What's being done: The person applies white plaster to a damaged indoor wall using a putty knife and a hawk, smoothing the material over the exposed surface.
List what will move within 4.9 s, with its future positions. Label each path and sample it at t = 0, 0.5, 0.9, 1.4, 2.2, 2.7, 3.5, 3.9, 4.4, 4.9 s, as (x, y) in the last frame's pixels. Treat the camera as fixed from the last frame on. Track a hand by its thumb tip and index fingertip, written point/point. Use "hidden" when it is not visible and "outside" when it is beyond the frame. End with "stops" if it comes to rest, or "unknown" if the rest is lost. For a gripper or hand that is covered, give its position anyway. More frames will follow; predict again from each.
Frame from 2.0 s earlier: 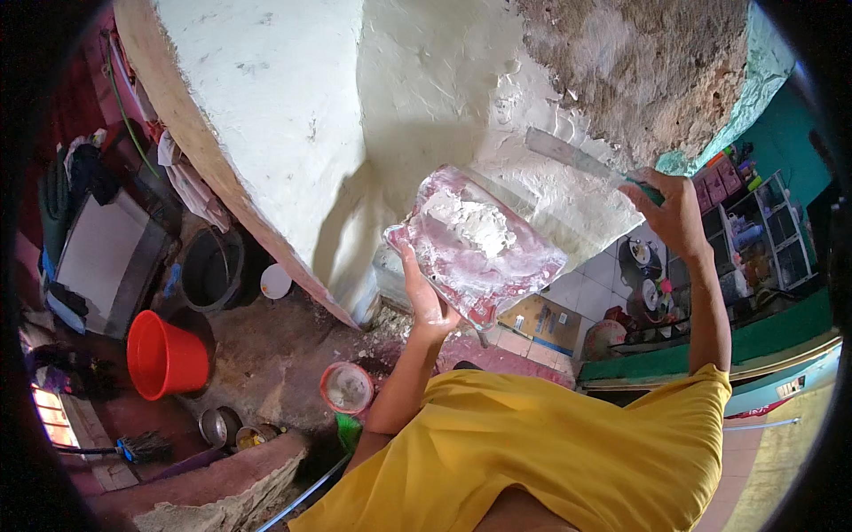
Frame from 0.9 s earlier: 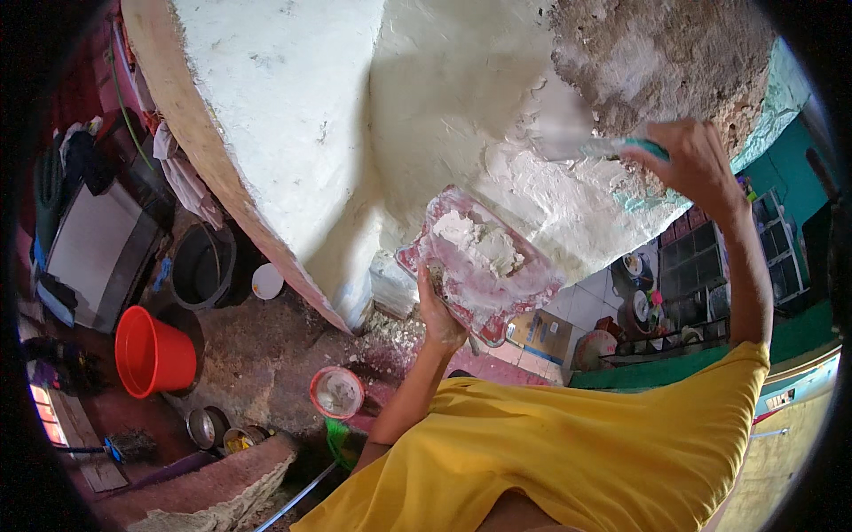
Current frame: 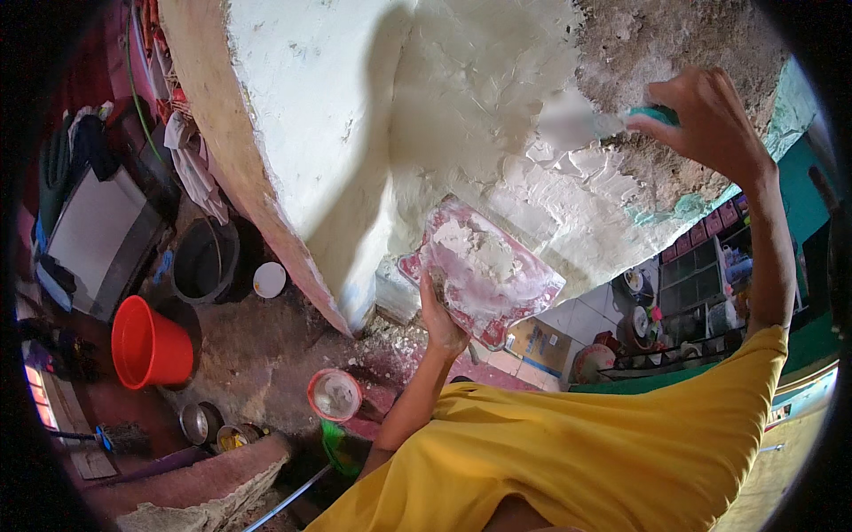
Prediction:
pink plastic hawk with white plaster: (481, 270) (483, 272) (481, 270) (479, 270) (475, 263) (469, 262) stops
putty knife with teal handle: (610, 124) (596, 108) (576, 136) (584, 138) (564, 150) (575, 169) (594, 166) (638, 157) (657, 132) (669, 147)
left hand: (423, 271)/(447, 252) (424, 270)/(449, 252) (424, 268)/(448, 248) (422, 272)/(445, 250) (420, 264)/(446, 245) (417, 261)/(435, 241) (418, 258)/(437, 238) (415, 262)/(430, 242) stops
right hand: (634, 125)/(660, 107) (615, 109)/(643, 96) (594, 131)/(619, 114) (611, 136)/(637, 126) (589, 161)/(605, 161) (599, 186)/(608, 179) (621, 186)/(633, 181) (673, 177)/(681, 168) (687, 148)/(696, 137) (702, 166)/(708, 156)

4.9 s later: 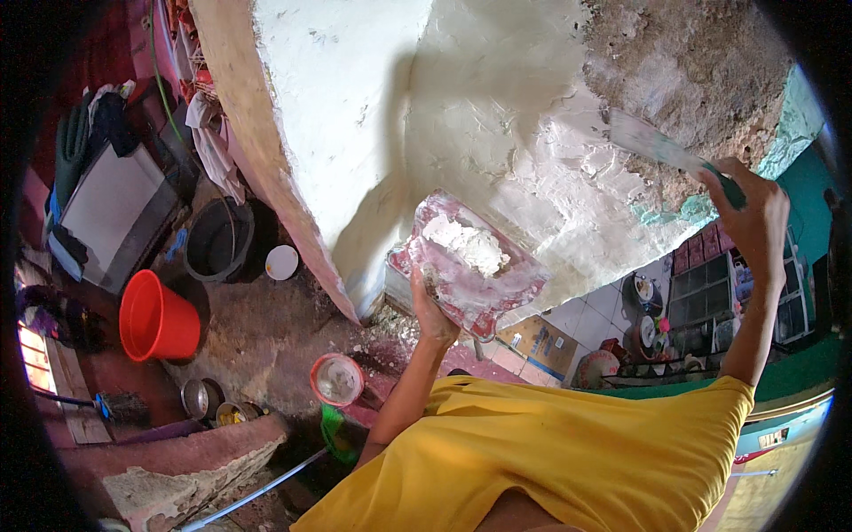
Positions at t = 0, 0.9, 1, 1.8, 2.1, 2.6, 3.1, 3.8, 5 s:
pink plastic hawk with white plaster: (467, 263) (479, 265) (479, 262) (476, 256) (476, 257) (479, 257) (477, 255) (479, 256) (404, 297)
putty knife with teal handle: (676, 156) (617, 177) (594, 182) (634, 170) (621, 155) (610, 151) (609, 179) (621, 182) (495, 290)
left hand: (415, 268)/(431, 248) (423, 258)/(445, 243) (425, 256)/(448, 241) (422, 255)/(445, 239) (421, 258)/(446, 241) (423, 257)/(449, 240) (420, 254)/(444, 239) (423, 254)/(446, 238) (332, 270)/(361, 248)
right hand: (711, 176)/(718, 165) (653, 191)/(663, 178) (627, 192)/(640, 182) (674, 186)/(682, 170) (659, 162)/(669, 148) (646, 156)/(659, 143) (649, 191)/(661, 175) (659, 191)/(673, 178) (518, 303)/(521, 292)

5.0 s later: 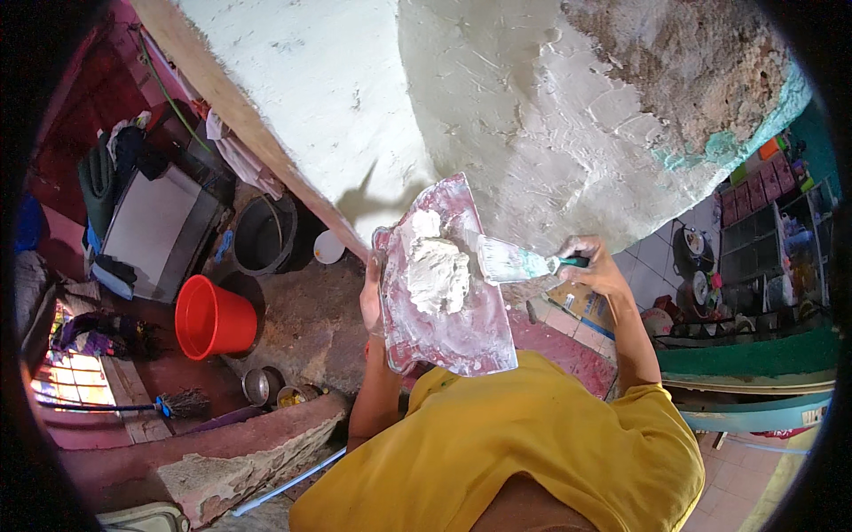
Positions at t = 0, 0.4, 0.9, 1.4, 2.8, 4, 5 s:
pink plastic hawk with white plaster: (442, 279) (415, 306) (416, 327) (426, 313) (487, 290) hidden (499, 289)
putty knife with teal handle: (532, 263) (576, 274) (542, 274) (505, 332) (648, 179) (659, 192) (580, 262)
left hand: (367, 261)/(394, 236) (370, 244)/(397, 236) (390, 260)/(413, 255) (390, 255)/(413, 255) (434, 259)/(465, 250) unknown
right hand: (557, 275)/(560, 263) (611, 281)/(610, 258) (580, 266)/(571, 243) (538, 328)/(526, 305) (672, 211)/(669, 218) (683, 229)/(682, 235) (608, 270)/(604, 285)

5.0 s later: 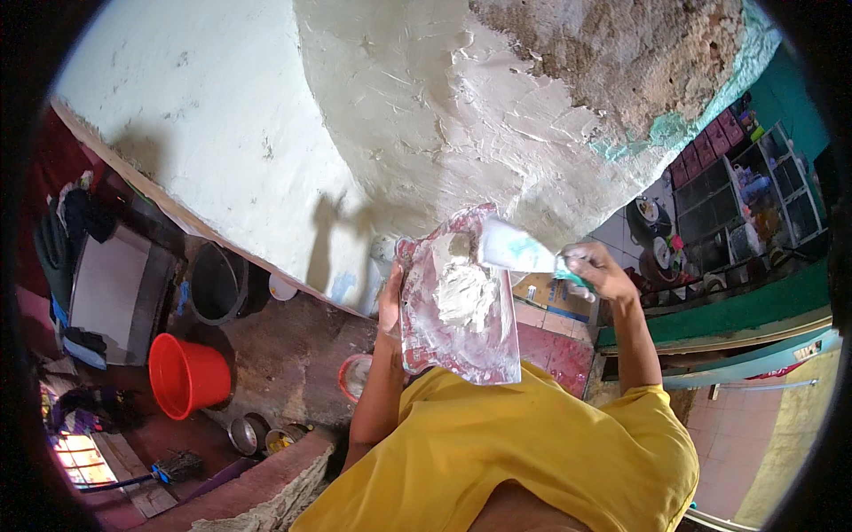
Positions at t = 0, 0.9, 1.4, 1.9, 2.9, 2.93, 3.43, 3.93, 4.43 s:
pink plastic hawk with white plaster: (459, 298) (413, 294) (414, 292) (419, 292) (413, 297) (413, 297) (416, 295) (454, 305) (427, 289)
putty knife with teal handle: (538, 258) (561, 160) (590, 166) (660, 204) (574, 173) (577, 171) (638, 195) (527, 287) (609, 209)
left hand: (397, 267)/(415, 246) (345, 280)/(366, 257) (347, 277)/(369, 255) (353, 270)/(380, 251) (345, 273)/(376, 255) (345, 274)/(376, 255) (349, 273)/(376, 255) (393, 258)/(414, 238) (359, 263)/(396, 241)
right hand: (567, 261)/(566, 277) (591, 193)/(593, 182) (618, 195)/(620, 186) (683, 239)/(682, 236) (603, 201)/(609, 190) (604, 201)/(610, 190) (666, 221)/(671, 212) (572, 276)/(569, 278) (641, 222)/(648, 202)

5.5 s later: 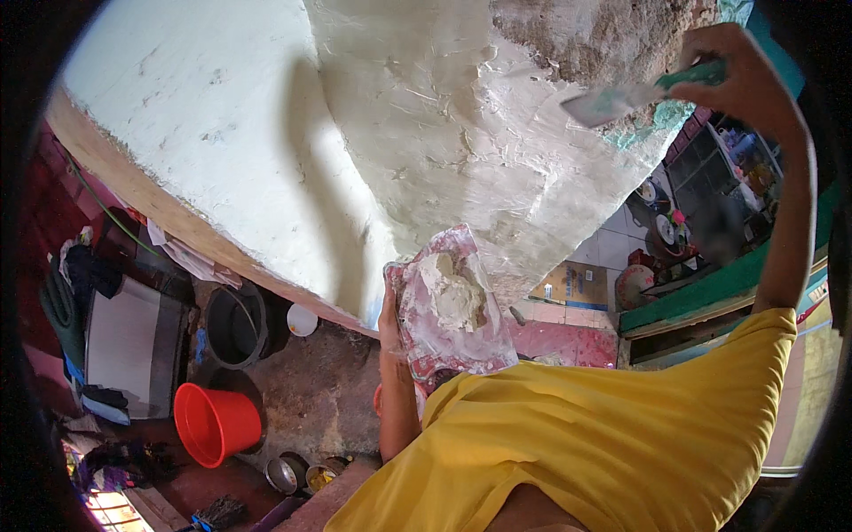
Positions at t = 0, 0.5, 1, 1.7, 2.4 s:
pink plastic hawk with white plaster: (449, 305) (452, 306) (455, 305) (431, 320) (447, 346)
putty knife with teal handle: (642, 94) (647, 82) (573, 221) (540, 275) (538, 315)
left hand: (390, 283)/(411, 264) (393, 285)/(412, 267) (396, 283)/(428, 267) (377, 292)/(405, 274) (422, 281)/(448, 281)
right hand: (686, 94)/(688, 56) (685, 82)/(692, 57) (610, 214)/(614, 199) (577, 290)/(570, 276) (571, 311)/(565, 288)

